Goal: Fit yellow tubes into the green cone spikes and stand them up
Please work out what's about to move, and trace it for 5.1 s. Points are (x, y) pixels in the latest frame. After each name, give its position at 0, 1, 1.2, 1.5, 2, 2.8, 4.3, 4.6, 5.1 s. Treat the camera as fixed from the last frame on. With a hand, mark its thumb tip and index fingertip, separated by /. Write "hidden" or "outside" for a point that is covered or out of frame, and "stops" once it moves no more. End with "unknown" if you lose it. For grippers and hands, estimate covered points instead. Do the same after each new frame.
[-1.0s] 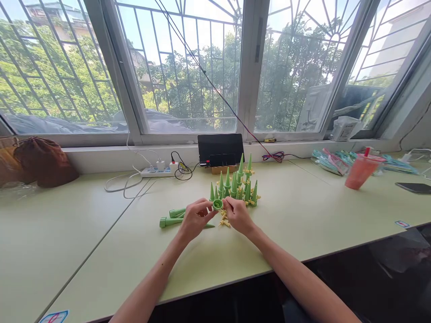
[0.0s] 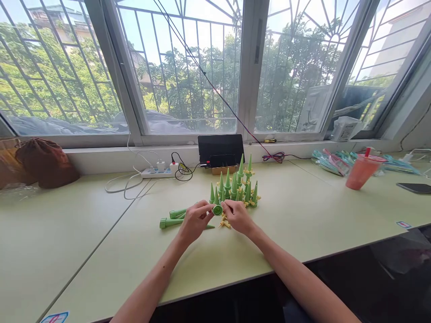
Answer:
green cone spike: (218, 210) (217, 213) (216, 214) (216, 215) (215, 216) stops
left hand: (215, 211)/(220, 208) (210, 211)/(218, 209) (209, 211)/(218, 209) (209, 211)/(217, 211) (209, 212)/(216, 211) (208, 210)/(216, 208) (211, 209)/(213, 199) stops
right hand: (222, 204)/(230, 214) (221, 205)/(229, 216) (221, 206)/(229, 217) (220, 207)/(229, 217) (220, 208)/(229, 218) (218, 213)/(227, 221) (219, 212)/(224, 223) stops

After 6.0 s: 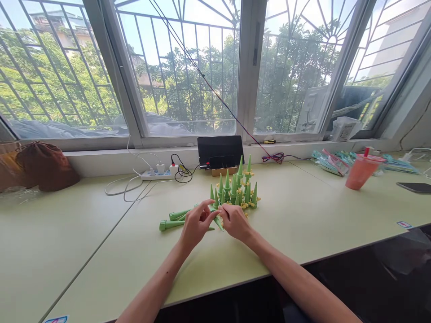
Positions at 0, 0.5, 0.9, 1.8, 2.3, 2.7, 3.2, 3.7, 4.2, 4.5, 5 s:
green cone spike: (215, 218) (217, 217) (217, 216) (217, 209) (217, 210) (217, 207) (219, 211) stops
left hand: (218, 212)/(216, 205) (219, 213)/(208, 215) (220, 214)/(211, 223) (220, 216)/(208, 223) (220, 217)/(211, 225) (215, 210)/(218, 205) (215, 204)/(216, 222) (214, 205)/(217, 223) (216, 206)/(216, 221) stops

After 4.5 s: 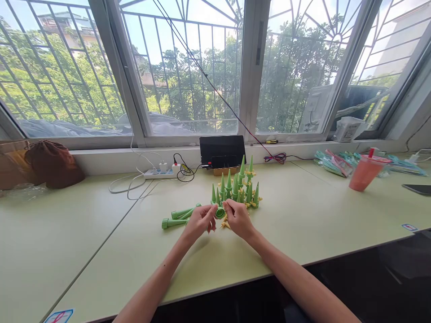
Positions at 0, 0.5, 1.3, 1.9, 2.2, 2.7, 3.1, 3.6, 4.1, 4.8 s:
left hand: (219, 206)/(216, 221) (220, 209)/(215, 220) (222, 213)/(216, 217) (222, 214)/(217, 216) (222, 214)/(220, 214) (220, 213)/(226, 207) (217, 210)/(224, 202) (213, 201)/(216, 217) (219, 205)/(220, 222) (220, 209)/(218, 219)

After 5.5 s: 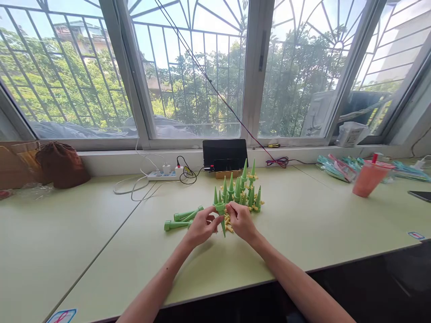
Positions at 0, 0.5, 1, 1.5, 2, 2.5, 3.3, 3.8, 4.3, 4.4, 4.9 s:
green cone spike: (222, 216) (220, 212) (221, 214) (222, 217) (221, 210) (220, 212) (219, 208) (220, 208) (222, 210) (222, 210) (224, 205)
left hand: (224, 218)/(220, 220) (224, 218)/(223, 216) (220, 216)/(225, 213) (213, 216)/(225, 213) (216, 209)/(214, 210) (221, 211)/(216, 222) (224, 217)/(218, 217) (225, 218)/(222, 215) (221, 214)/(226, 209) (220, 213)/(226, 208) (220, 208)/(217, 213)

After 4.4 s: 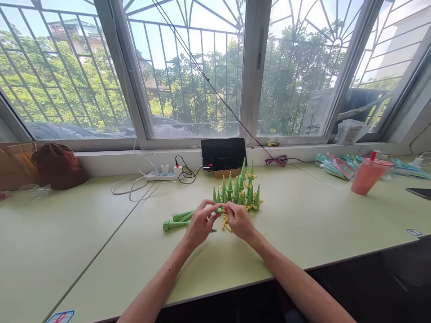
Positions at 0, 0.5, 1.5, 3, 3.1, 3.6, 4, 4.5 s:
left hand: (219, 213)/(225, 207) (219, 207)/(216, 213) (220, 208)/(219, 223) (223, 219)/(219, 218) (223, 218)/(219, 218) (222, 217)/(219, 218) (222, 216)/(223, 213) (216, 216)/(224, 206)

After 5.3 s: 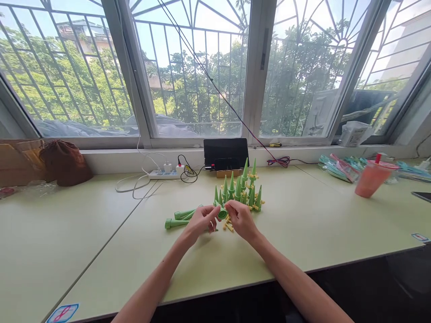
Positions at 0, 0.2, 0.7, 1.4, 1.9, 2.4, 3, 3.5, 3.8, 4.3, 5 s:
left hand: (222, 207)/(218, 221) (223, 210)/(219, 219) (225, 217)/(223, 216) (223, 212)/(223, 203) (217, 203)/(222, 225) (221, 206)/(224, 224) (222, 210)/(223, 224) (225, 214)/(218, 220) (225, 215)/(223, 213) (224, 216)/(227, 207) (218, 214)/(227, 207)

